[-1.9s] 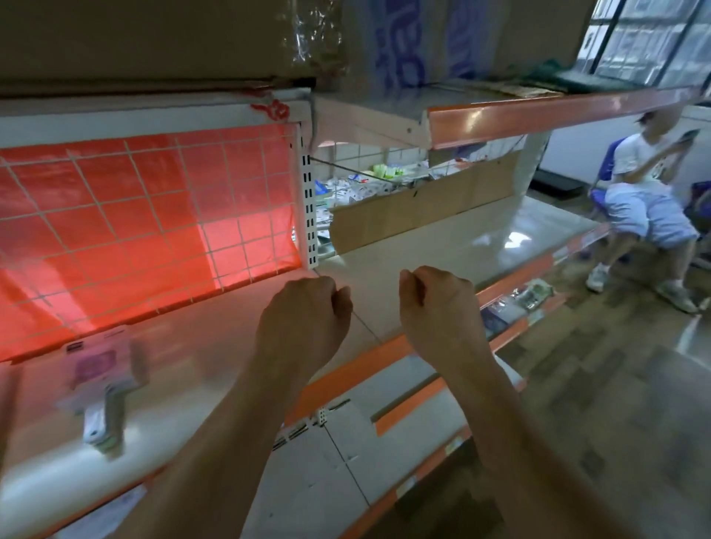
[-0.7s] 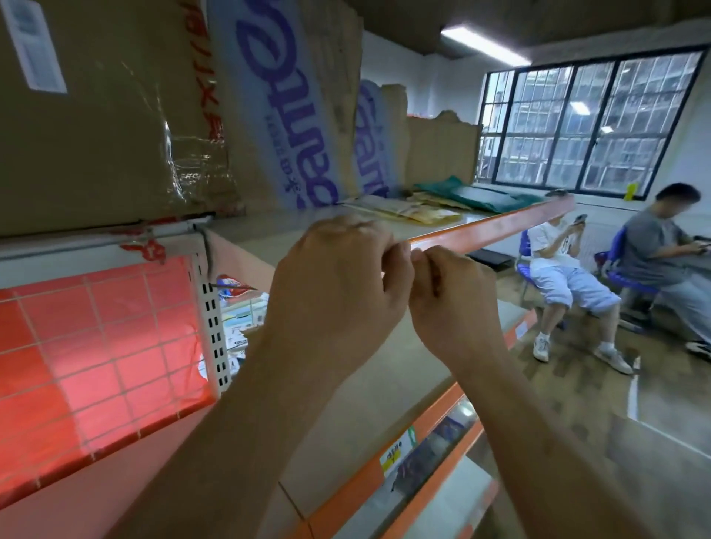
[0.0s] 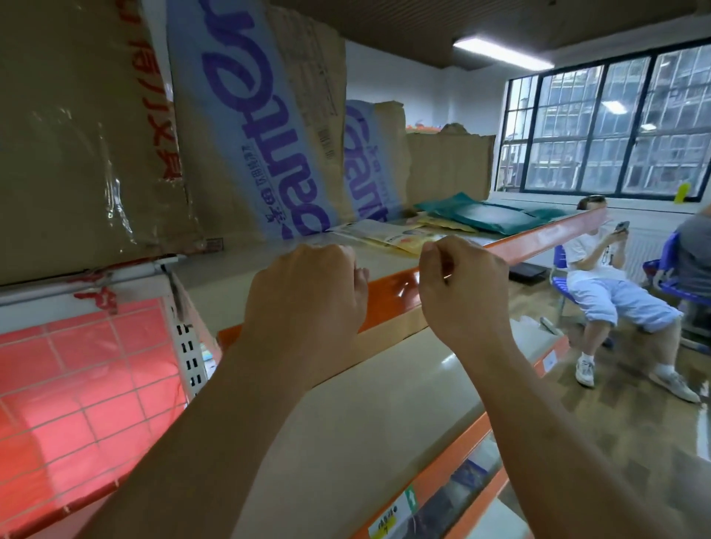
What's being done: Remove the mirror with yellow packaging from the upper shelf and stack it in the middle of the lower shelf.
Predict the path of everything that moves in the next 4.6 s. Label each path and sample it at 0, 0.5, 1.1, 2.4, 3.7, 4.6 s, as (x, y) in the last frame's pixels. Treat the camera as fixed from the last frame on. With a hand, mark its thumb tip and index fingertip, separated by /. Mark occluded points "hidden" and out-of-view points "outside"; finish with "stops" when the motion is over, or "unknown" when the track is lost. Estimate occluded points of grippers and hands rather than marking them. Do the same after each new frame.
green hand mirror in yellow packaging: (389, 235) (389, 235) (389, 235) (404, 232) (434, 233) (478, 334)
left hand: (376, 256)/(355, 262) (415, 234)/(400, 254) (392, 214)/(386, 227) (403, 216)/(398, 228) (442, 204)/(442, 207) (474, 273)/(442, 311)
right hand: (428, 239)/(422, 266) (493, 232)/(498, 253) (443, 207)/(441, 219) (434, 220)/(429, 217) (452, 213)/(442, 205) (481, 257)/(515, 277)

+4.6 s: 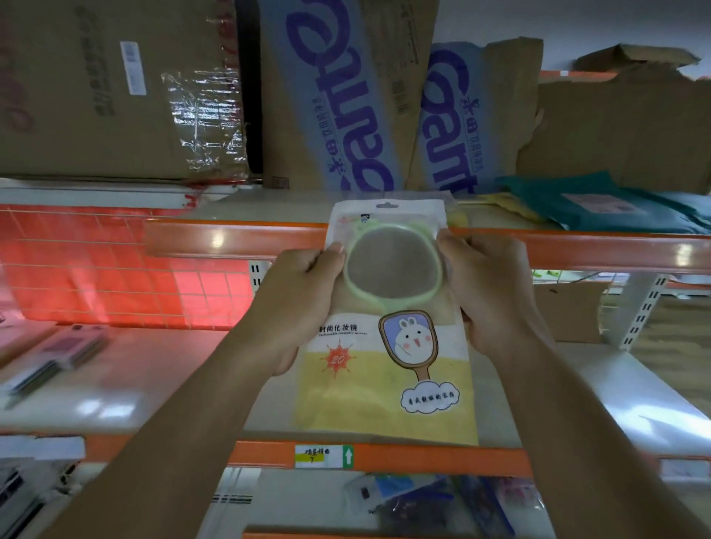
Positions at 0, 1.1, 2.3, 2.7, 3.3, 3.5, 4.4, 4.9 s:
green hand mirror in yellow packaging: (389, 317) (291, 502) (114, 521) (103, 497) (91, 418) (81, 411) outside outside
left hand: (347, 235)/(349, 274) (246, 413)/(223, 479) (26, 506)/outside (22, 481)/(20, 526) (31, 398)/(10, 433) (22, 391)/outside outside outside
right hand: (439, 235)/(453, 267) (359, 364)/(362, 411) (200, 393)/(194, 436) (182, 383)/(178, 424) (157, 332)/(154, 363) (142, 328)/(145, 354) (15, 339)/outside (20, 319)/outside

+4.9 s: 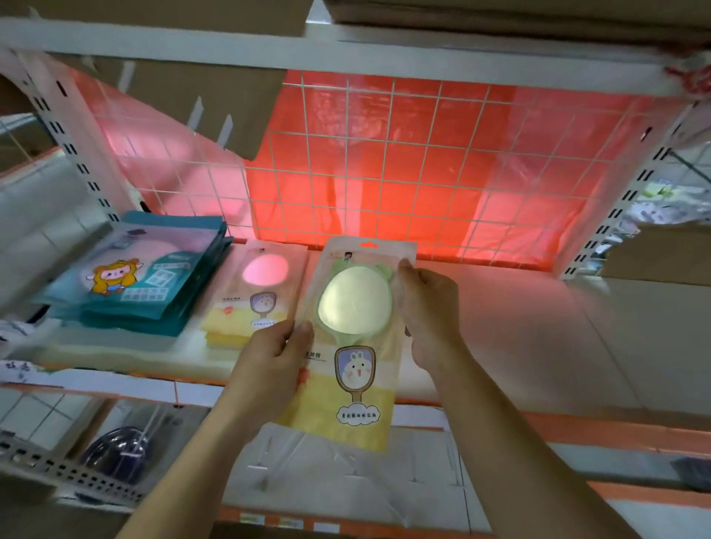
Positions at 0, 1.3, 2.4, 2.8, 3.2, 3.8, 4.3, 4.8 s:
green hand mirror in yellow packaging: (353, 336) (271, 292) (264, 290) (264, 290) (264, 290) (264, 290) hidden hidden
left hand: (306, 318)/(300, 357) (230, 288)/(229, 297) (244, 278)/(238, 296) (322, 261)/(306, 283) (457, 303)/(425, 334) (684, 365)/(639, 400) outside outside
right hand: (403, 261)/(412, 294) (303, 263)/(304, 254) (323, 257)/(315, 274) (401, 263)/(395, 294) (559, 321)/(566, 371) outside outside outside

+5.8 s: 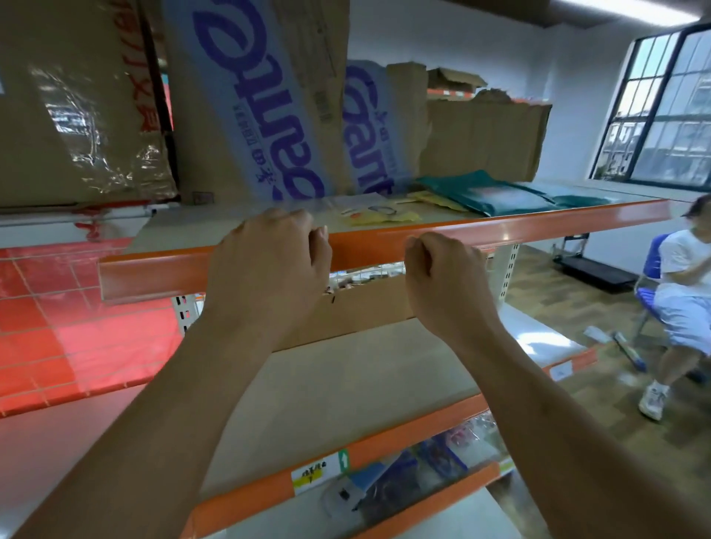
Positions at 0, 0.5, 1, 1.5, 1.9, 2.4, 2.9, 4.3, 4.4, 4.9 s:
pale blue hand mirror in yellow packaging: (372, 210) (372, 210) (367, 213) (379, 211) (383, 199) (397, 215) (366, 227) (368, 466) (359, 470) (262, 503)
left hand: (324, 218)/(303, 243) (343, 179)/(326, 207) (354, 210)/(335, 225) (372, 207)/(360, 220) (382, 182)/(378, 199) (408, 219)/(400, 236) (338, 249)/(321, 244) (326, 501)/(329, 534) (315, 511)/outside outside
right hand: (412, 233)/(420, 271) (423, 174)/(429, 201) (401, 200)/(406, 197) (411, 198)/(405, 189) (404, 194)/(403, 193) (414, 200)/(421, 187) (403, 186)/(396, 178) (392, 375)/(405, 412) (382, 379)/(389, 417) (296, 410)/(294, 454)

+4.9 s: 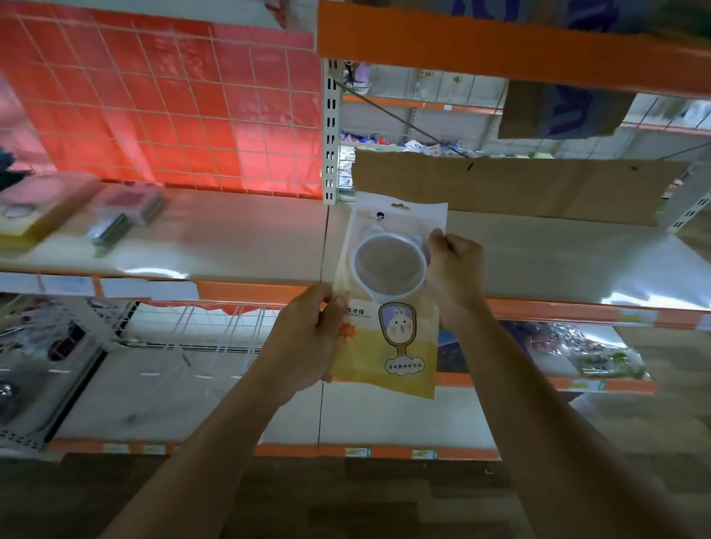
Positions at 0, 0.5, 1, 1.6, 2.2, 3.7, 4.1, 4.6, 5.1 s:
pale blue hand mirror in yellow packaging: (389, 293) (297, 279) (271, 249) (197, 223) (104, 224) (18, 195) (20, 200) (27, 203) (29, 205)
left hand: (342, 293)/(345, 306) (253, 282)/(263, 299) (230, 253)/(233, 274) (157, 228)/(162, 248) (68, 234)/(74, 253) outside outside outside outside
right hand: (434, 234)/(427, 265) (351, 222)/(349, 248) (318, 206)/(315, 227) (247, 182)/(240, 202) (176, 184)/(164, 203) (83, 162)/(72, 178) (78, 168)/(80, 182) (84, 174)/(98, 184) (75, 176)/(93, 189)

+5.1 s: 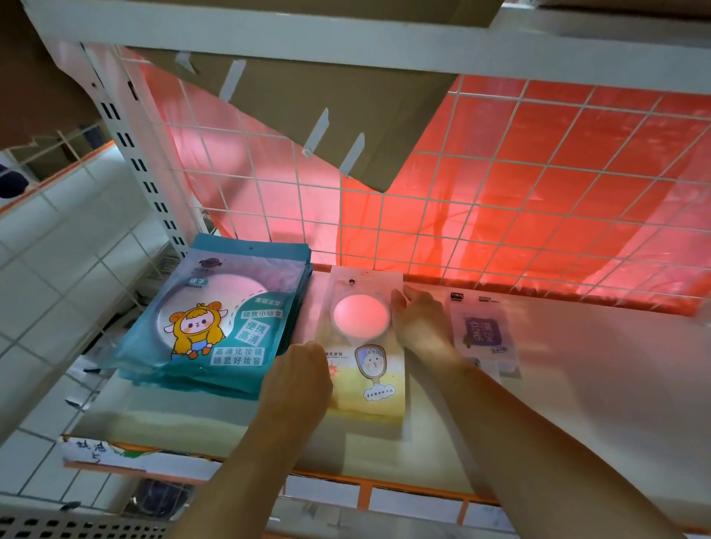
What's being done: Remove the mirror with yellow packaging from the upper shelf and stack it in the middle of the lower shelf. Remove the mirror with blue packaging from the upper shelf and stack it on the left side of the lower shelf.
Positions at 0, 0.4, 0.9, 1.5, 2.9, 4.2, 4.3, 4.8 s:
left hand: (328, 360)/(320, 362) (347, 315)/(340, 322) (450, 324)/(435, 336) outside/(690, 416) unknown
right hand: (397, 288)/(396, 296) (426, 294)/(420, 317) (530, 321)/(537, 369) outside unknown

